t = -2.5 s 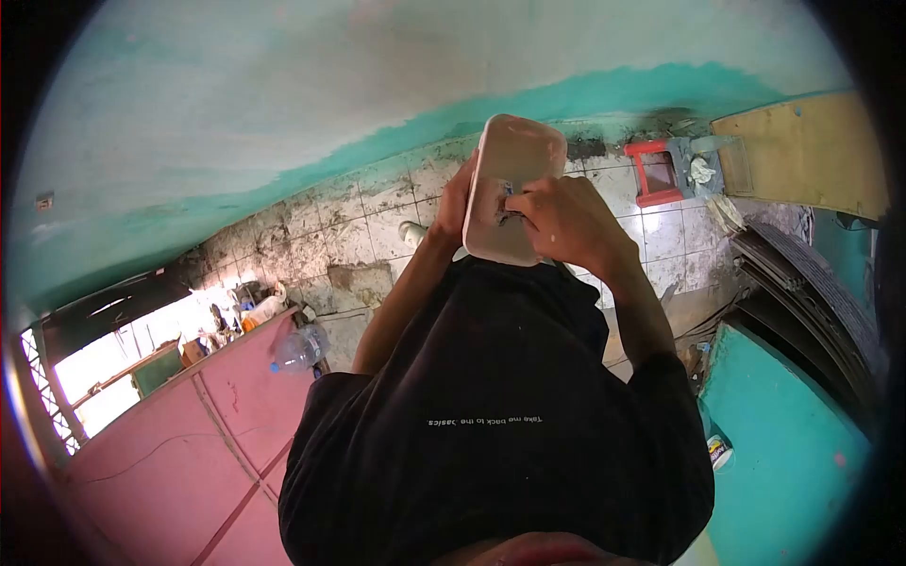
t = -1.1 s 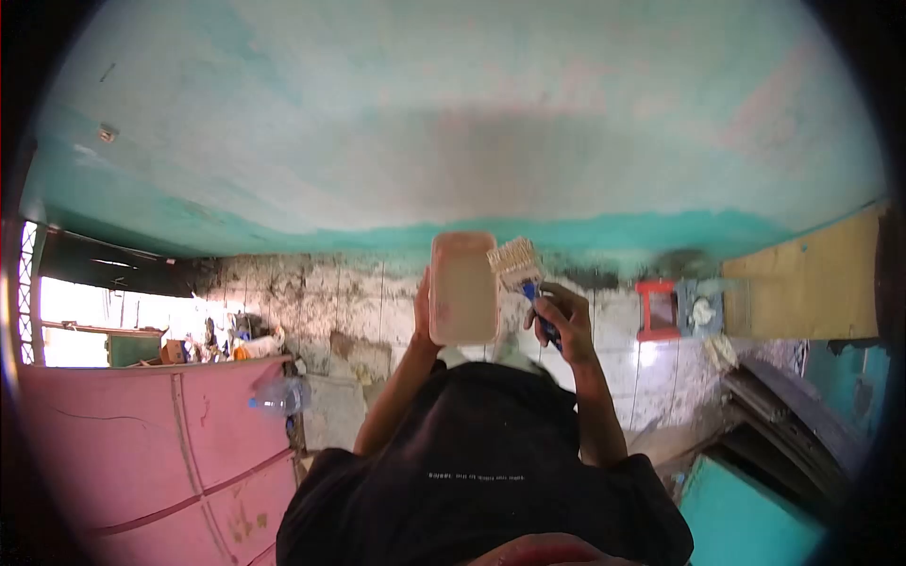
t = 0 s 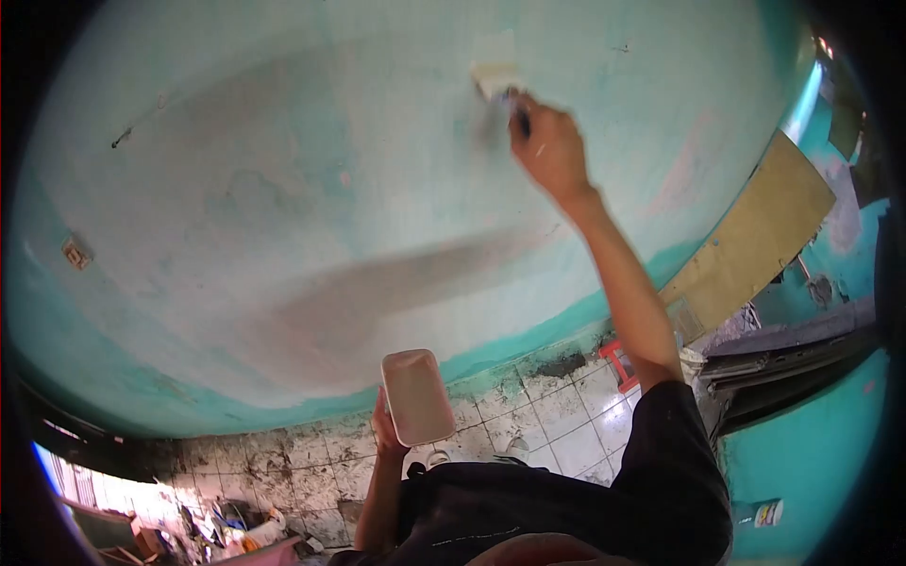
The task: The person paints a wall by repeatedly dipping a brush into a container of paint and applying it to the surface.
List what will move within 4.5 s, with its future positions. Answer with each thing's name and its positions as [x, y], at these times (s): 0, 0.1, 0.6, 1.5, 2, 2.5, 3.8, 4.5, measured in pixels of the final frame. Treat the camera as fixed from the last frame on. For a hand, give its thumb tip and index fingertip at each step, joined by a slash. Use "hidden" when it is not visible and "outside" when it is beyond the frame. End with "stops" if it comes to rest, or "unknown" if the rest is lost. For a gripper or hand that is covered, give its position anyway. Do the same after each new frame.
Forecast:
pink rectangular paint container: [418, 398] [414, 401] [405, 400] [376, 398] [391, 392] [387, 392] [385, 392] [393, 406]
blue-handled paintbrush: [508, 95] [499, 165] [520, 78] [494, 250] [520, 104] [521, 159] [487, 276] [497, 274]
left hand: [376, 389]/[407, 378] [374, 389]/[407, 382] [367, 389]/[396, 382] [340, 391]/[365, 379] [352, 380]/[383, 370] [347, 380]/[377, 372] [347, 381]/[378, 371] [350, 394]/[381, 384]
right hand: [519, 118]/[513, 99] [507, 186]/[501, 167] [528, 98]/[528, 90] [501, 252]/[501, 242] [524, 123]/[524, 107] [528, 166]/[532, 160] [490, 281]/[488, 264] [496, 288]/[499, 275]

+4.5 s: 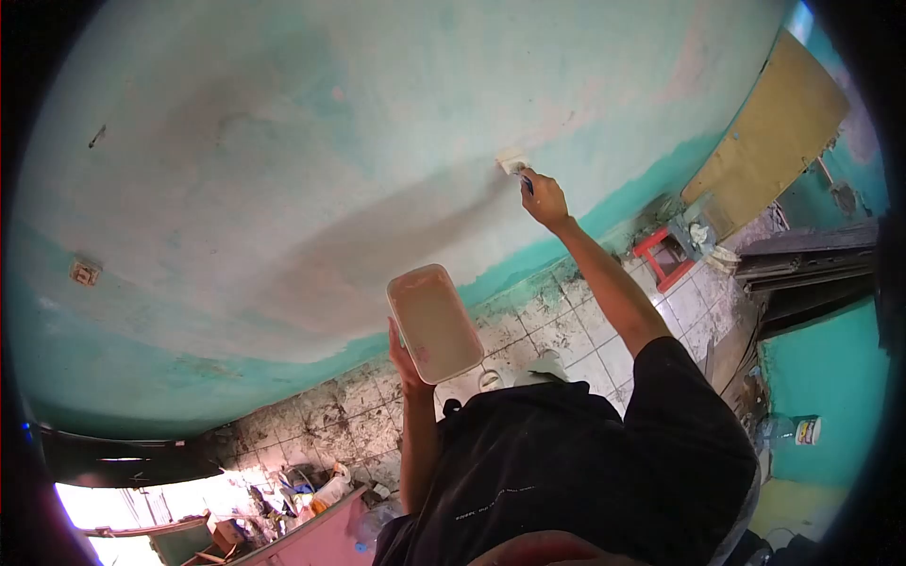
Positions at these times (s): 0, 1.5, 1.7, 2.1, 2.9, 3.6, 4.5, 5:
pink rectangular paint container: [435, 324] [468, 314] [467, 300] [472, 285] [439, 297] [458, 287] [575, 267] [596, 247]
blue-handled paintbrush: [520, 171] [511, 188] [501, 20] outside [497, 81] [500, 150] [634, 219] [639, 232]
left hand: [388, 320]/[419, 303] [424, 323]/[451, 299] [420, 301]/[456, 282] [428, 278]/[467, 269] [395, 293]/[431, 279] [418, 282]/[447, 264] [543, 251]/[567, 237] [559, 236]/[577, 220]
right hand: [522, 186]/[522, 172] [519, 198]/[515, 185] [515, 28]/[517, 19] [488, 18]/outside [502, 101]/[498, 72] [506, 167]/[499, 145] [652, 233]/[636, 205] [654, 238]/[651, 224]

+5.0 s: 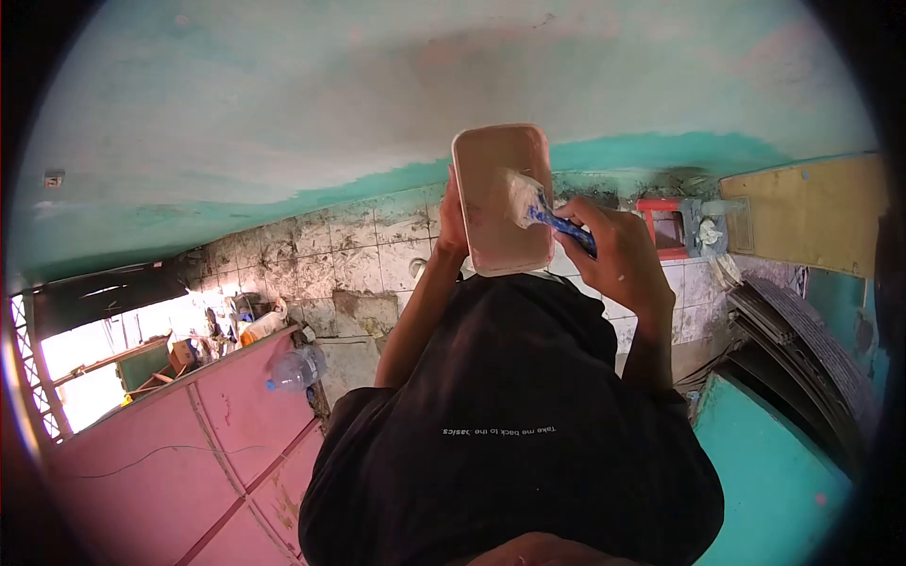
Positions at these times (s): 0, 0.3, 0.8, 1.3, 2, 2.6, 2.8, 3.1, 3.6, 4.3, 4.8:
pink rectangular paint container: [504, 198] [504, 197] [502, 197] [488, 201] [496, 208] [513, 229] [511, 230] [516, 235] [462, 201] [329, 200] [311, 197]
blue-handled paintbrush: [542, 215] [531, 217] [530, 225] [509, 240] [520, 247] [530, 259] [517, 260] [516, 260] [486, 244] outside hidden
left hand: [453, 168]/[496, 154] [442, 174]/[491, 160] [443, 173]/[492, 158] [427, 180]/[474, 161] [439, 182]/[488, 167] [468, 181]/[514, 189] [471, 186]/[513, 191] [475, 190]/[518, 191] [416, 169]/[460, 163] [294, 182]/[328, 174] [276, 179]/[309, 172]
right hand: [563, 234]/[568, 214] [550, 233]/[555, 223] [549, 244]/[553, 235] [532, 257]/[535, 248] [540, 262]/[545, 248] [549, 273]/[551, 256] [532, 274]/[536, 258] [532, 272]/[534, 255] [498, 269]/[500, 245] outside unknown

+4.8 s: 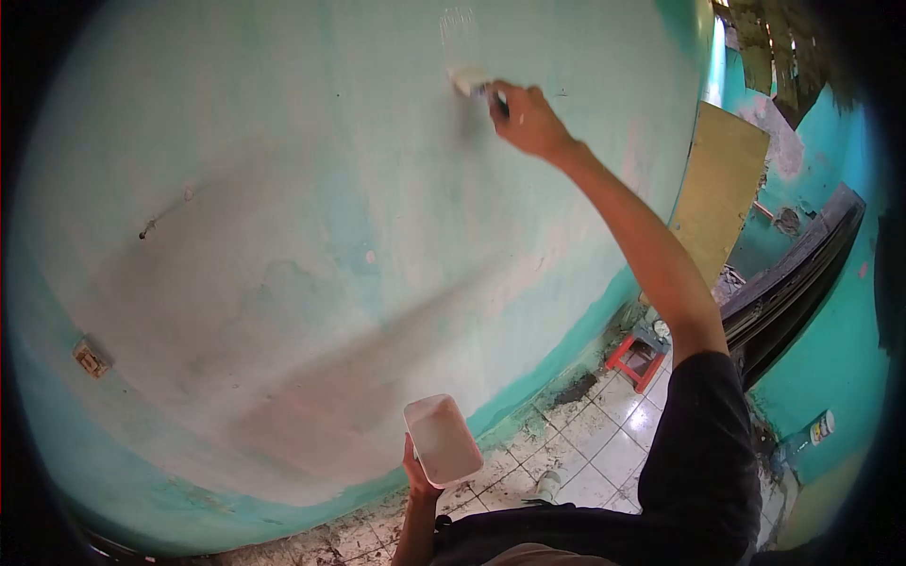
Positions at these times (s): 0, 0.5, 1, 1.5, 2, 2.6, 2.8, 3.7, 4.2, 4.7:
pink rectangular paint container: [443, 440] [442, 439] [443, 442] [443, 451] [448, 452] [455, 453] [451, 454] [458, 426] [457, 416] [461, 414]
blue-handled paintbrush: [484, 91] [476, 20] [477, 46] [484, 224] [487, 221] [491, 217] [483, 83] [513, 196] [496, 306] [481, 104]
right hand: [494, 106]/[490, 98] [487, 29]/[488, 20] [498, 51]/[501, 49] [493, 225]/[492, 219] unknown

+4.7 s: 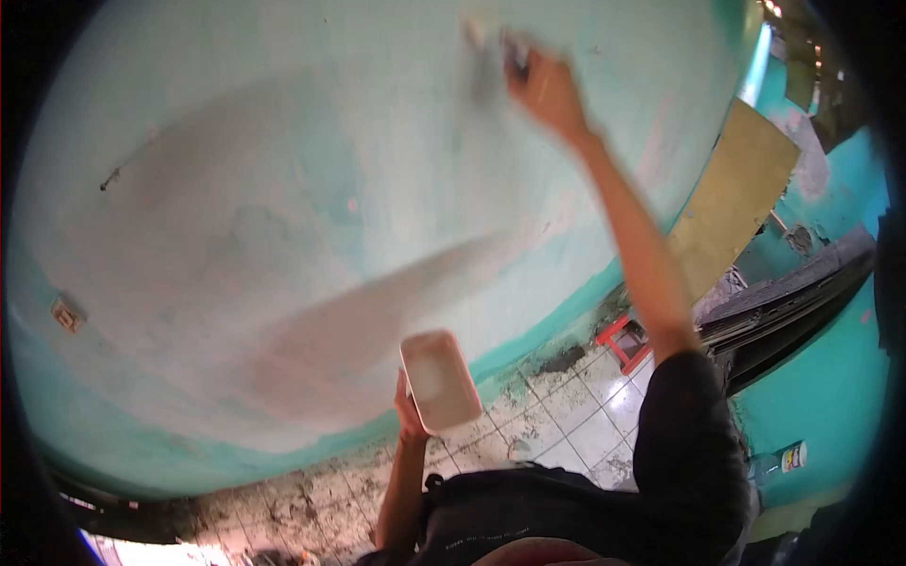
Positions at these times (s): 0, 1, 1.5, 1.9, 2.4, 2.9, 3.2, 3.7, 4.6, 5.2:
pink rectangular paint container: [440, 382] [426, 402] [427, 394] [422, 396] [417, 398] [409, 404] [407, 415] [411, 431] [411, 418] [411, 411]
blue-handled paintbrush: [501, 45] outside outside [515, 9] [522, 78] [527, 83] [529, 86] hidden hidden outside
left hand: [398, 370]/[430, 358] [385, 394]/[418, 383] [387, 387]/[417, 374] unknown
right hand: [505, 63]/[508, 42] outside outside unknown

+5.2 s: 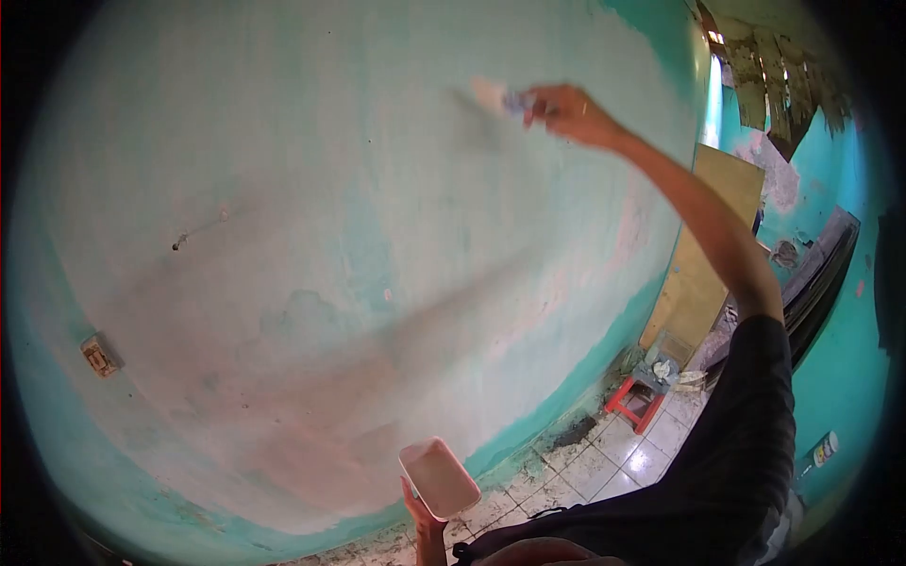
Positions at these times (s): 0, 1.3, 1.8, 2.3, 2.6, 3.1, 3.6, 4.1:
pink rectangular paint container: [439, 478] [464, 457] [470, 488] [463, 500] [506, 494] [586, 469] [611, 463] [608, 457]
blue-handled paintbrush: [512, 102] hidden [497, 405] [491, 300] [543, 463] [601, 474] [650, 456] [645, 458]
left hand: [399, 480]/[429, 464] [422, 454]/[454, 439] [429, 491]/[460, 473] [433, 504]/[456, 481] [470, 492]/[481, 471] [550, 459]/[571, 447] [580, 451]/[603, 441] [589, 458]/[593, 441]
right hand: [543, 117]/[517, 102] [483, 11]/[480, 5] [500, 416]/[492, 406] [507, 319]/[499, 299] [570, 458]/[546, 454] [627, 470]/[614, 476] [669, 454]/[653, 453] [658, 463]/[646, 453]

